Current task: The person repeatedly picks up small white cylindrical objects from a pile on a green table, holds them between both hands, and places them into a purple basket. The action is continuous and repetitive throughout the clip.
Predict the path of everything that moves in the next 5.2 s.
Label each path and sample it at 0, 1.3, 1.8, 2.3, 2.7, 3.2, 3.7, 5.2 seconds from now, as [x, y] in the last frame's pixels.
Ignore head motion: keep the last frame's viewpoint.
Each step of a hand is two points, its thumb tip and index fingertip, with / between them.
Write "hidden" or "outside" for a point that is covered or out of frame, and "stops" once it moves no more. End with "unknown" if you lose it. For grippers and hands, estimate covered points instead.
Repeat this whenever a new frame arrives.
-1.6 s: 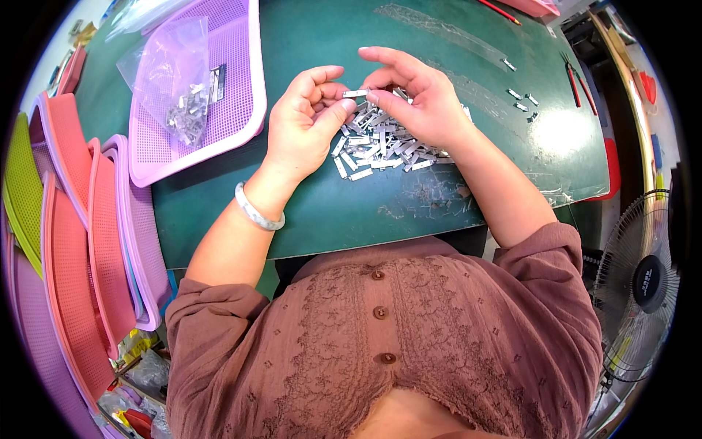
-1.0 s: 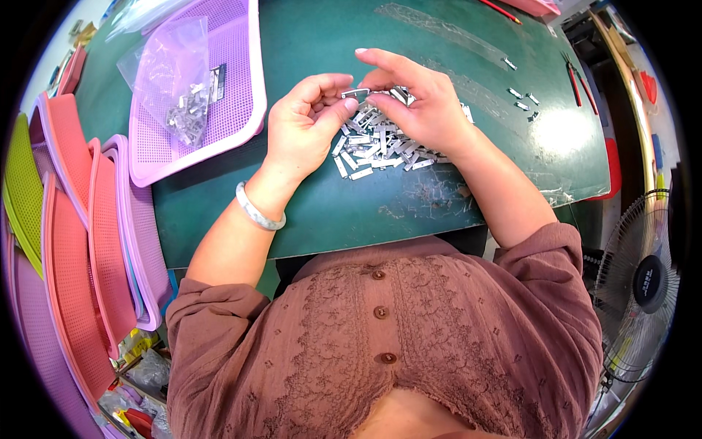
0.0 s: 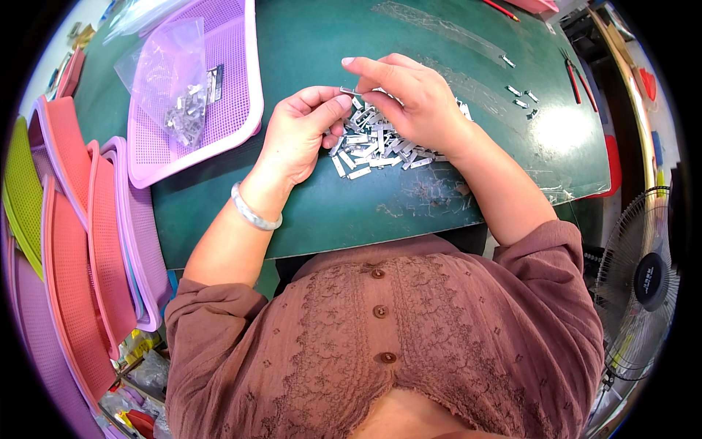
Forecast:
left hand: [343, 98]/[349, 96] [328, 94]/[337, 92] [331, 94]/[339, 93] [334, 95]/[342, 94] [337, 96]/[346, 95] [343, 95]/[352, 96] [332, 88]/[341, 86] [345, 100]/[352, 84]
right hand: [370, 93]/[349, 65] [525, 71]/[518, 51] [486, 79]/[476, 60] [387, 67]/[362, 55] [388, 70]/[362, 54] [373, 83]/[342, 56] [369, 93]/[354, 65] [371, 97]/[365, 54]

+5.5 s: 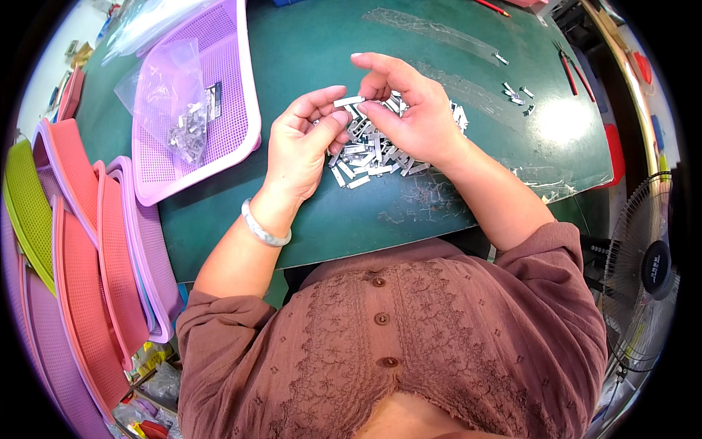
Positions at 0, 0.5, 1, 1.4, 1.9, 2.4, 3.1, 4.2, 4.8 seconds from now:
small white metal clip: [349, 101] [347, 101] [348, 102] [348, 102] [347, 102] [323, 109] hidden hidden hidden
handful of small metal clips: hidden hidden hidden hidden [326, 139] [315, 126] hidden hidden hidden
left hand: [342, 112]/[344, 93] [339, 110]/[342, 96] [340, 109]/[342, 97] [329, 103]/[346, 102] [329, 108]/[347, 100] [306, 99]/[321, 100] [333, 132]/[334, 120] [349, 113]/[362, 115] [339, 105]/[344, 112]
right hand: [368, 106]/[358, 62] [369, 105]/[356, 62] [373, 102]/[356, 64] [368, 102]/[352, 65] [367, 101]/[356, 67] [364, 115]/[345, 78] [364, 121]/[340, 97] [364, 94]/[358, 65] [368, 93]/[355, 61]

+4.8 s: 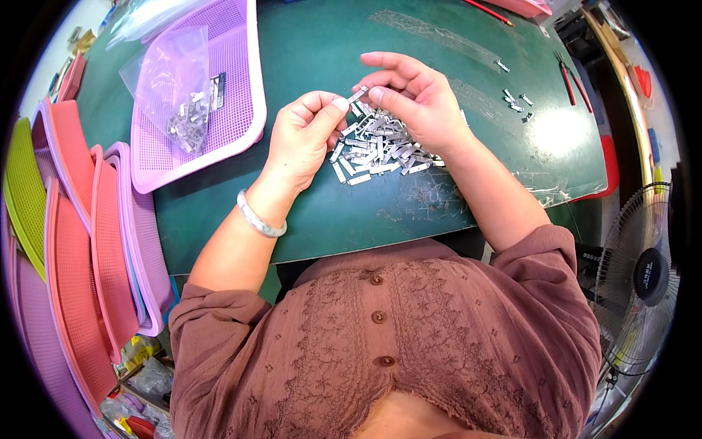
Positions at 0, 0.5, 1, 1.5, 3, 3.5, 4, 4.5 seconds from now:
handful of small metal clips: hidden [313, 115] [312, 116] [315, 118] [310, 114] [315, 120] [321, 127] [327, 135]
left hand: [344, 101]/[348, 109] [343, 105]/[342, 103] [344, 108]/[341, 98] [348, 111]/[344, 97] [336, 105]/[339, 99] [344, 109]/[358, 112] [344, 106]/[358, 111] [338, 101]/[350, 111]
right hand: [373, 91]/[363, 59] [372, 96]/[362, 62] [370, 102]/[360, 64] [368, 101]/[358, 67] [362, 104]/[337, 80] [366, 91]/[359, 58] [370, 93]/[363, 60] [375, 93]/[363, 59]

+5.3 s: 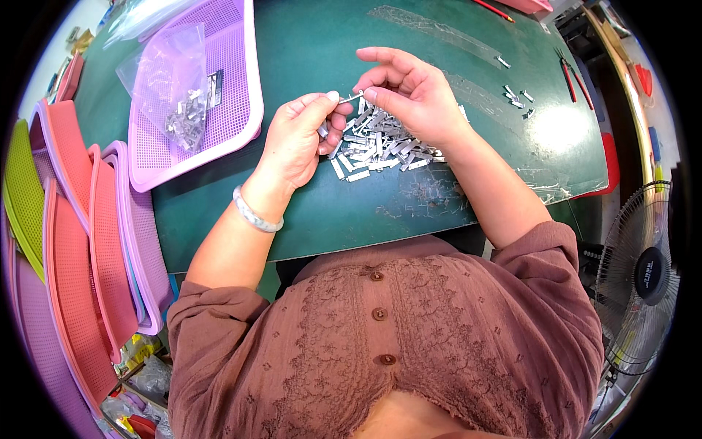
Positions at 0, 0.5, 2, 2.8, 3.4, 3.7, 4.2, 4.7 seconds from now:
left hand: [333, 95]/[345, 110] [342, 101]/[347, 101] [326, 95]/[330, 96] [336, 99]/[343, 100] [337, 100]/[346, 112] [334, 97]/[342, 111] [328, 95]/[343, 109] [339, 100]/[348, 106]

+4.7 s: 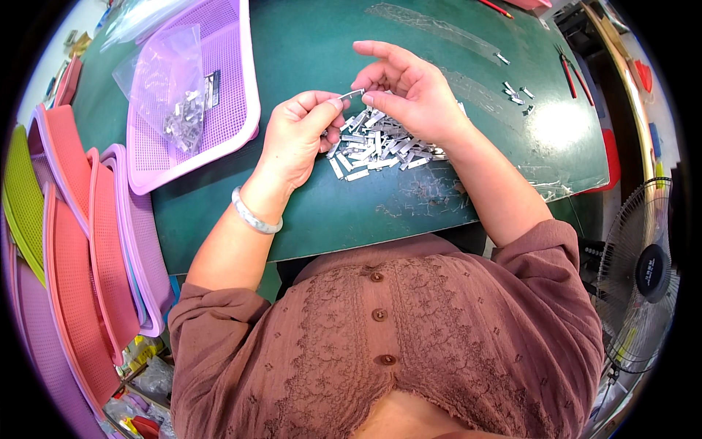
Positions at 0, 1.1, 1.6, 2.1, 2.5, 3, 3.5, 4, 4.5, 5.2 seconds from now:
small white metal clip: [352, 93] [348, 100] [329, 116] hidden hidden hidden hidden hidden hidden hidden
handful of small metal clips: [325, 133] hidden [325, 127] [326, 131] [321, 126] [314, 120] [306, 113] [310, 113] [308, 112] [318, 115]
left hand: [336, 99]/[346, 105] [332, 100]/[335, 98] [329, 97]/[341, 97] [334, 103]/[344, 97] [340, 99]/[345, 99] [333, 96]/[339, 95] [335, 98]/[340, 93] [342, 102]/[346, 92] [340, 103]/[341, 89] [311, 95]/[328, 90]
right hand: [367, 97]/[356, 51] [392, 71]/[380, 39] [381, 86]/[366, 55] [377, 95]/[356, 56] [372, 97]/[346, 56] [368, 98]/[357, 50] [367, 95]/[359, 50] [370, 92]/[360, 45] [370, 95]/[358, 49] [374, 94]/[352, 66]

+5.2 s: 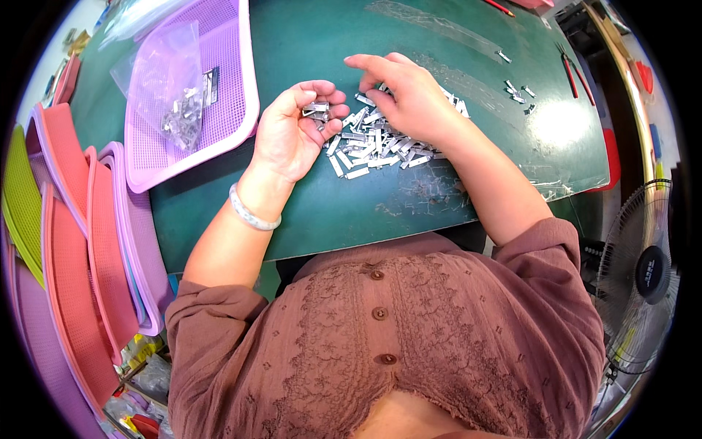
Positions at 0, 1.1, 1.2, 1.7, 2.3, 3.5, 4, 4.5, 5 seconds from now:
small white metal clip: hidden hidden hidden hidden hidden [368, 97] [368, 97] [356, 98] [353, 95]
handful of small metal clips: [317, 112] [328, 130] [327, 130] [324, 130] [324, 129] [322, 121] [328, 129] stops
left hand: [310, 92]/[327, 87] [339, 99]/[349, 107] [339, 98]/[348, 107] [334, 95]/[345, 108] [338, 98]/[345, 98] [325, 92]/[336, 94] [339, 100]/[348, 99] [341, 101]/[348, 98] [336, 94]/[344, 93]
right hand: [374, 92]/[352, 63] [373, 78]/[360, 50] [373, 79]/[359, 50] [368, 86]/[357, 56] [369, 91]/[357, 51] [375, 93]/[355, 62] [385, 85]/[363, 53] [368, 97]/[349, 60] [374, 81]/[361, 48]

